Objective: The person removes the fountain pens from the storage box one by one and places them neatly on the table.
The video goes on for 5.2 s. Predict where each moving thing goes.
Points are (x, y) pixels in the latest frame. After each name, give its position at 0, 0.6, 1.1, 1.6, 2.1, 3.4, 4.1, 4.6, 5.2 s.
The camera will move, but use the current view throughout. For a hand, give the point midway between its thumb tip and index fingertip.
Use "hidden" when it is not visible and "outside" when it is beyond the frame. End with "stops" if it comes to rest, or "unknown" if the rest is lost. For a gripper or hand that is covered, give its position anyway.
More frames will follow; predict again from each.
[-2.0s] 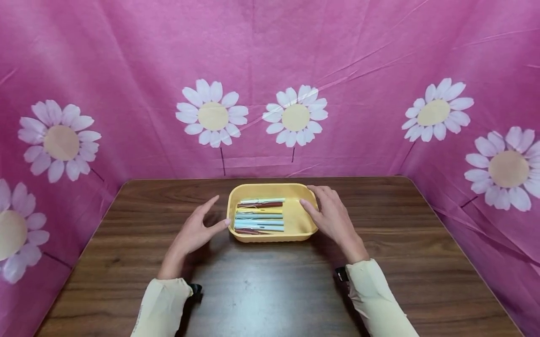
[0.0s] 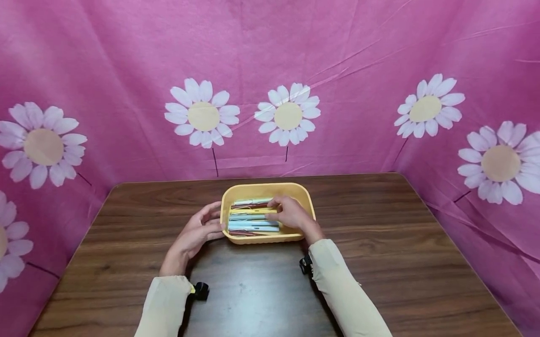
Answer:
yellow fountain pen: (254, 212) (255, 212) (254, 212) (256, 209) (261, 204) (281, 195) (296, 195) (305, 194) (310, 192)
right hand: (270, 214) (272, 218) (272, 214) (273, 210) (281, 205) (304, 196) (318, 197) (328, 195) (332, 195)

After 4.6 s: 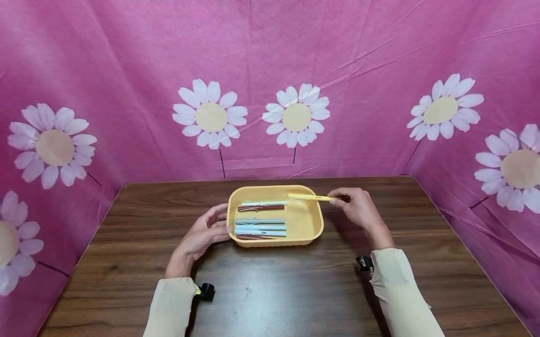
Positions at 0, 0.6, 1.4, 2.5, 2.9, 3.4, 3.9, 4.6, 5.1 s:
yellow fountain pen: (313, 198) (314, 195) (317, 196) (339, 194) (347, 202) (351, 203) (351, 201) (356, 203) (356, 203)
right hand: (336, 198) (341, 198) (346, 198) (364, 197) (370, 203) (372, 204) (373, 202) (373, 192) (357, 187)

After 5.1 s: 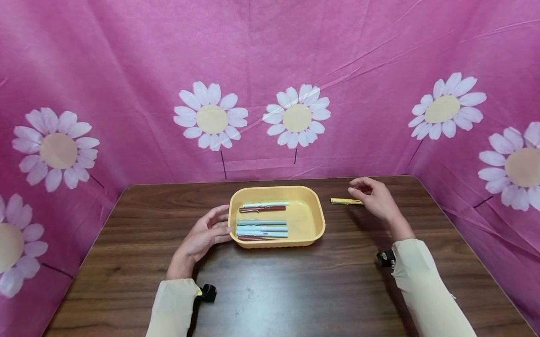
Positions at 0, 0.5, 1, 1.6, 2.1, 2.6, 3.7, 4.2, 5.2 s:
gray-blue fountain pen: (262, 222) (262, 222) (262, 222) (262, 222) (262, 222) (262, 222) (263, 221) (264, 221) (276, 207)
right hand: (358, 187) (340, 187) (322, 192) (301, 199) (290, 206) (279, 215) (279, 228) (279, 223) (294, 210)

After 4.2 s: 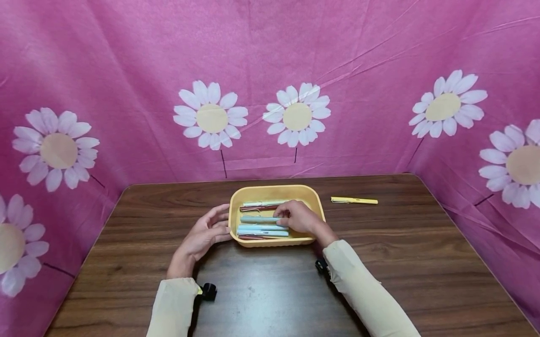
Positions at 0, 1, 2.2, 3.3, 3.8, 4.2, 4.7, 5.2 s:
gray-blue fountain pen: (264, 220) (276, 206) (296, 202) (316, 201) (320, 201) (324, 201) (328, 200) (335, 200)
right hand: (280, 222) (294, 209) (316, 205) (336, 204) (340, 204) (345, 204) (349, 204) (356, 205)

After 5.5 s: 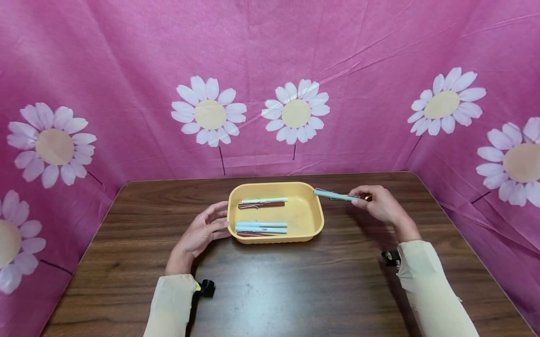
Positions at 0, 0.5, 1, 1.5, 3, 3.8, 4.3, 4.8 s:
gray-blue fountain pen: (338, 197) (345, 199) (348, 204) (350, 203) stops
right hand: (359, 201) (366, 204) (369, 207) (370, 208) (372, 203) (366, 193) (355, 190) (329, 187)

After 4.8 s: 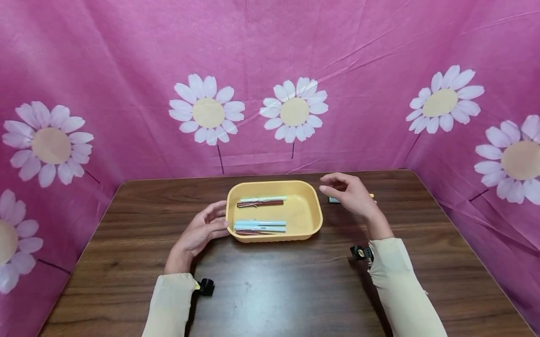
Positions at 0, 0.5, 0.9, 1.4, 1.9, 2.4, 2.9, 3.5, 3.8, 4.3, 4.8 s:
light blue fountain pen: (261, 223) (261, 223) (261, 223) (261, 223) (261, 223) (261, 223) (261, 223) (261, 222) (260, 220) (262, 214) (269, 210)
right hand: (328, 185) (305, 194) (295, 199) (288, 202) (276, 211) (270, 218) (272, 227) (274, 228) (274, 224) (275, 218) (284, 214)

